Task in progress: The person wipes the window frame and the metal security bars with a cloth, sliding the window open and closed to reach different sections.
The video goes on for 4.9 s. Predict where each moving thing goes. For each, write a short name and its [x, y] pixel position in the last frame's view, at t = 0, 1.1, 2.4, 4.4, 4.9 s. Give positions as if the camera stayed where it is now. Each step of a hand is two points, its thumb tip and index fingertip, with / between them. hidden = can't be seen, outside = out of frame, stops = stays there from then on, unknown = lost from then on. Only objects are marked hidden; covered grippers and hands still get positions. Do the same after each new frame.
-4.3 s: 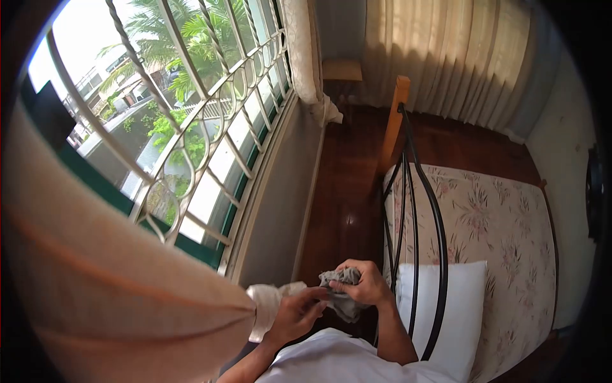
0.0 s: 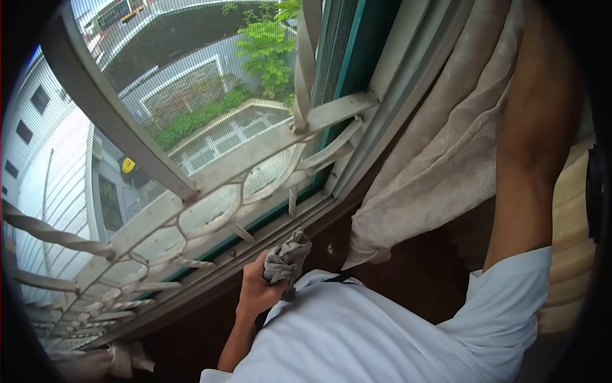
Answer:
grey cleaning cloth: hidden [229, 310] [129, 364] hidden hidden

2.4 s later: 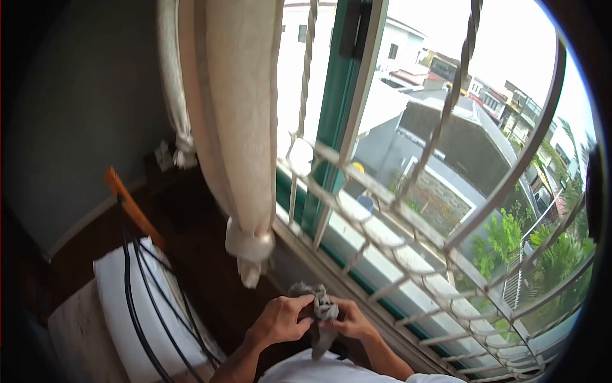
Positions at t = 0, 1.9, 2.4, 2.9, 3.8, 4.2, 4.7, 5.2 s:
grey cleaning cloth: [321, 311] hidden hidden hidden [201, 134] [222, 133] [216, 140] [216, 140]
knotted beige curtain: [234, 115] [234, 115] [234, 115] [211, 69] [268, 129] [257, 132] [201, 88] [211, 86]

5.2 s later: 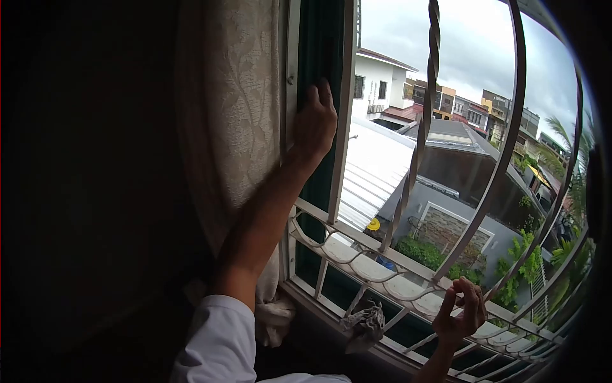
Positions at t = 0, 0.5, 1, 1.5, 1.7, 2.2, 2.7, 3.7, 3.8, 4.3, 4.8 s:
green-framed sliding glass pane: [454, 163] [454, 163] [454, 163] [492, 236] [494, 240] [481, 236] [556, 248] [556, 248] [556, 248] [528, 219] [526, 228]
left hand: [323, 107]/[321, 86] [327, 72]/[325, 69] [329, 72]/[323, 73] [291, 75]/[286, 70] [270, 100]/[270, 96] [249, 143]/[252, 139] [268, 138]/[271, 134] [328, 131]/[336, 134] [327, 131]/[336, 134] [297, 161]/[305, 157] [297, 156]/[313, 158]
right hand: [454, 287]/[463, 277] [452, 289]/[463, 277] [455, 284]/[466, 273] [460, 275]/[468, 270] [457, 275]/[466, 271] [450, 275]/[464, 267] [542, 341]/[550, 333] unknown

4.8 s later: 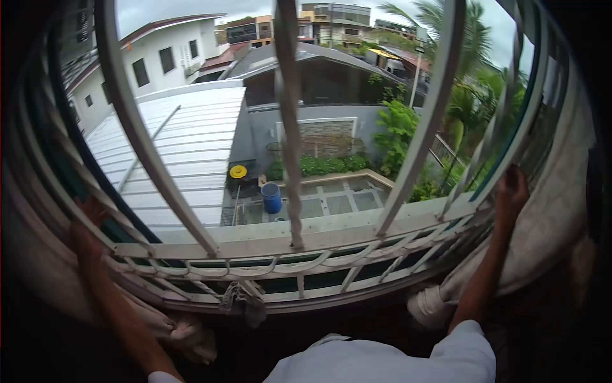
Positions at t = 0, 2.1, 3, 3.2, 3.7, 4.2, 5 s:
knotted beige curtain: [545, 220] [551, 146] [557, 139] [554, 140] [546, 143] [538, 145] [549, 164]
green sliding panel with black handle: [535, 134] [482, 91] [491, 94] [487, 92] [475, 89] [460, 86] [459, 109]
green-framed sliding glass pane: [306, 115] [492, 64] [490, 50] [497, 55] [497, 55] [497, 55] [327, 68]
left hand: [76, 201]/[90, 189] [82, 171]/[106, 160] [84, 177]/[104, 170] unknown
right hand: [504, 170]/[509, 162] [569, 142]/[550, 126] [523, 143]/[539, 129] unknown

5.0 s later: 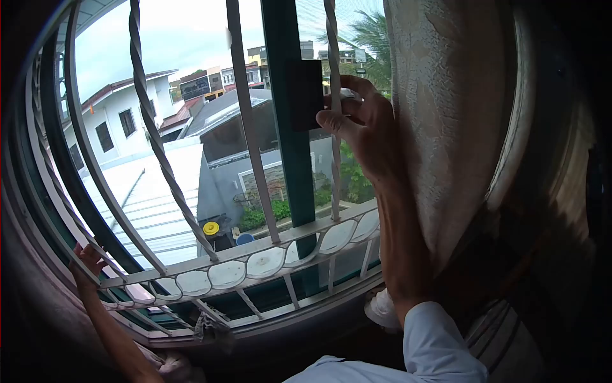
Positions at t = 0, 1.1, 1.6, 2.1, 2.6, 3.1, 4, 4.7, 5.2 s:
grey cleaning cloth: [211, 329] [211, 329] [212, 314] [337, 321] [467, 289] [486, 239] [511, 156] [518, 129] [523, 149]
knotted beige curtain: [445, 134] [434, 228] [417, 172] stops
knotted beige curtain: [536, 140] [536, 140] [536, 140] [536, 140] [536, 140] [536, 140] [527, 124] [525, 122] [530, 124]
green sliding panel with black handle: [349, 124] [333, 152] [488, 134] [488, 134] [488, 134] [488, 134] hidden hidden hidden
green-framed sliding glass pane: [196, 144] [194, 218] [194, 204] hidden hidden hidden hidden hidden hidden
left hand: [76, 241]/[92, 238] [73, 245]/[88, 236] [219, 325]/[208, 315] unknown
right hand: [320, 107]/[338, 79] [297, 126]/[284, 106] [365, 305]/[360, 284] unknown

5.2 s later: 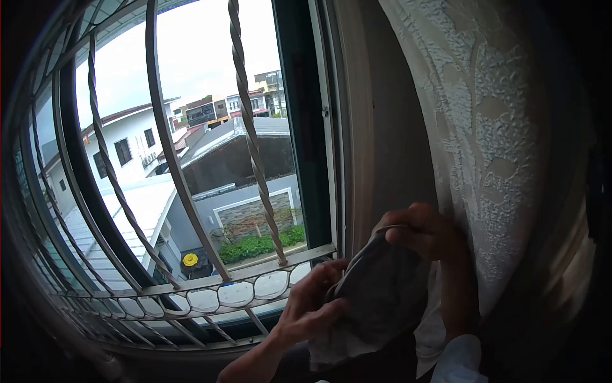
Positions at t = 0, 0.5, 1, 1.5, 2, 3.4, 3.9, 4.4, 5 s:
grey cleaning cloth: [375, 297] [346, 274] [348, 242] [336, 238] [344, 235] hidden hidden [347, 234] [338, 307]
knotted beige curtain: [483, 153] [461, 162] [443, 150] [441, 144] [454, 141] hidden hidden [439, 173] [436, 150]
green-framed sliding glass pane: [206, 148] [206, 148] [206, 148] [206, 148] [221, 183] hidden hidden [183, 231] [155, 187]
left hand: [355, 298]/[350, 277] [362, 300]/[353, 268] [316, 233]/[323, 212] [303, 92]/[305, 94] [311, 85]/[307, 82] unknown
right hand: [384, 233]/[376, 241] [360, 252]/[353, 234] [346, 242]/[347, 207] [342, 222]/[338, 209] [351, 217]/[349, 206] unknown

